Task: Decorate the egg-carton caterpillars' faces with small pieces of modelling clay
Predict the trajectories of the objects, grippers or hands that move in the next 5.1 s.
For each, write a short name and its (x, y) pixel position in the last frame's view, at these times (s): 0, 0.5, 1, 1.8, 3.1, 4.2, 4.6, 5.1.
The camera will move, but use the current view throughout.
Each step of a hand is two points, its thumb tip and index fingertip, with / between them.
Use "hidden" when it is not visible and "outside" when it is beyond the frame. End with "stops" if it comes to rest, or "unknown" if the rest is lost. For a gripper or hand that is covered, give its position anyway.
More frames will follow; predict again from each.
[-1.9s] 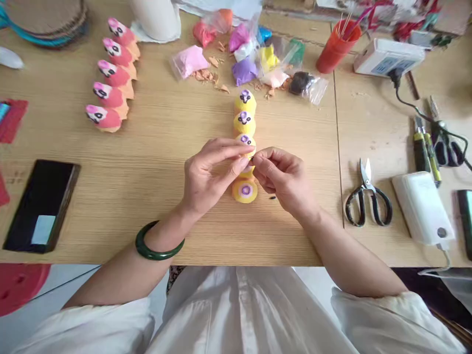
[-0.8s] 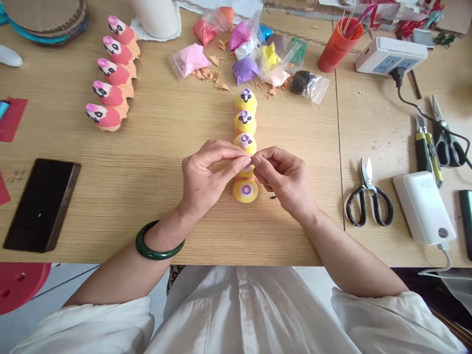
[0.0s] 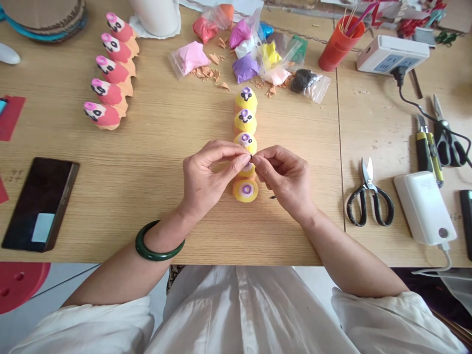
left hand: (253, 156)/(250, 158) (254, 155)/(252, 161) (252, 156)/(248, 159) (232, 137)/(235, 148) (251, 178)/(260, 154) (254, 180)/(258, 153) (251, 167)/(255, 150) (250, 162)/(256, 157)
right hand: (251, 154)/(256, 167) (252, 152)/(258, 161) (247, 165)/(242, 162) (252, 150)/(252, 160) (257, 157)/(250, 197) (251, 161)/(243, 199) (248, 164)/(243, 172) (249, 161)/(249, 171)

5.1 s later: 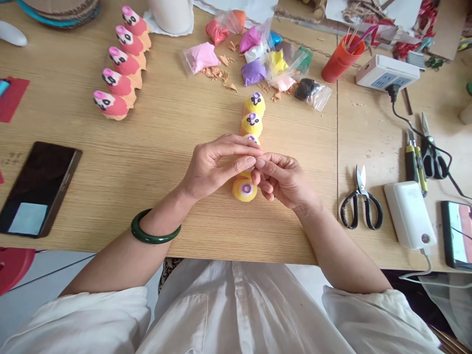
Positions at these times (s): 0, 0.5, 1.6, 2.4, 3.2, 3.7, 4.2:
left hand: (257, 161)/(261, 156) (257, 159)/(262, 148) (255, 160)/(259, 142) (254, 157)/(260, 155) (254, 153)/(259, 152) (255, 156)/(262, 154) (256, 157)/(259, 156)
right hand: (257, 159)/(254, 169) (257, 155)/(256, 168) (259, 162)/(243, 161) (260, 149)/(257, 166) (263, 142)/(258, 164) (257, 152)/(260, 160) (257, 155)/(259, 159)

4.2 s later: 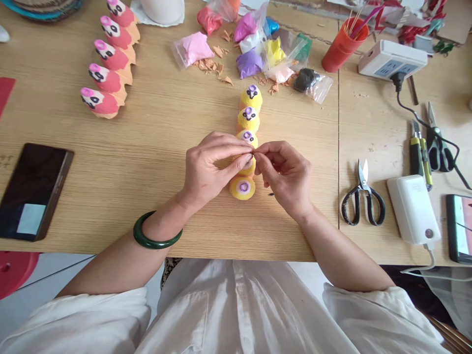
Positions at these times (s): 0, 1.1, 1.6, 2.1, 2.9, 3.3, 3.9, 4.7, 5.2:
right hand: (253, 152)/(256, 156) (257, 158)/(253, 157) (255, 157)/(251, 155) (253, 148)/(251, 161) (253, 147)/(255, 161) (256, 143)/(255, 160) (256, 147)/(254, 162) (251, 148)/(251, 162) (256, 145)/(251, 161)

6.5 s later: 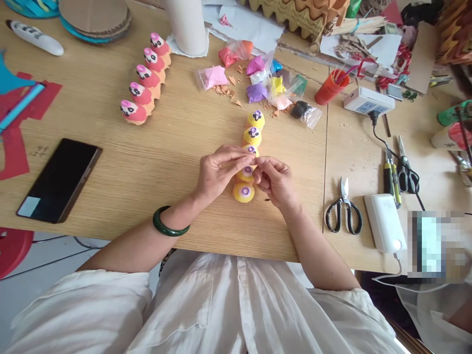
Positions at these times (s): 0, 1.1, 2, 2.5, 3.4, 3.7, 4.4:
left hand: (251, 159)/(253, 158) (249, 152)/(242, 154) (257, 165)/(257, 151) (255, 164)/(255, 154) stops
right hand: (257, 155)/(254, 167) (270, 148)/(266, 154) (256, 153)/(254, 164) (255, 155)/(254, 169) (254, 155)/(252, 172) (254, 157)/(251, 170) (262, 149)/(254, 162)

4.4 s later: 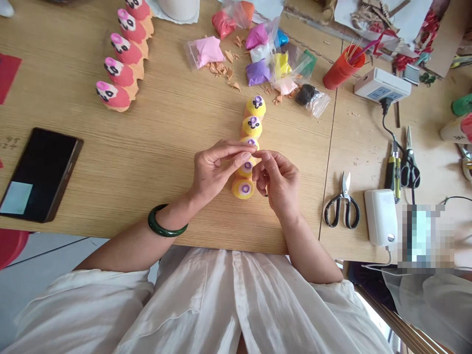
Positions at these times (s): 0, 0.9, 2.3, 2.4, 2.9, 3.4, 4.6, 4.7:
right hand: (264, 147)/(254, 158) (257, 152)/(256, 163) (252, 158)/(252, 165) (253, 156)/(253, 165) (253, 156)/(252, 166) (255, 155)/(254, 165) (252, 155)/(253, 165) (251, 155)/(253, 164)

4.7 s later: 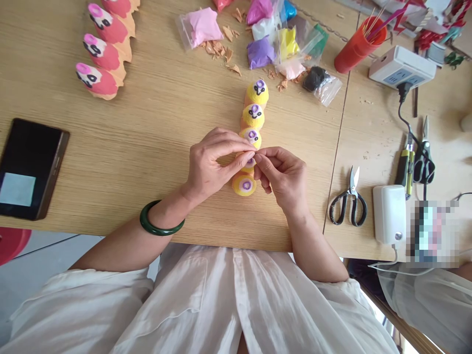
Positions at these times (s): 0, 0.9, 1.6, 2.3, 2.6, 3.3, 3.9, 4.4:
left hand: (254, 150)/(257, 153) (253, 149)/(257, 153) (252, 150)/(254, 150) (254, 158)/(269, 149) (256, 159)/(268, 151) (256, 160)/(265, 151) (256, 154)/(249, 159) (253, 153)/(258, 150)

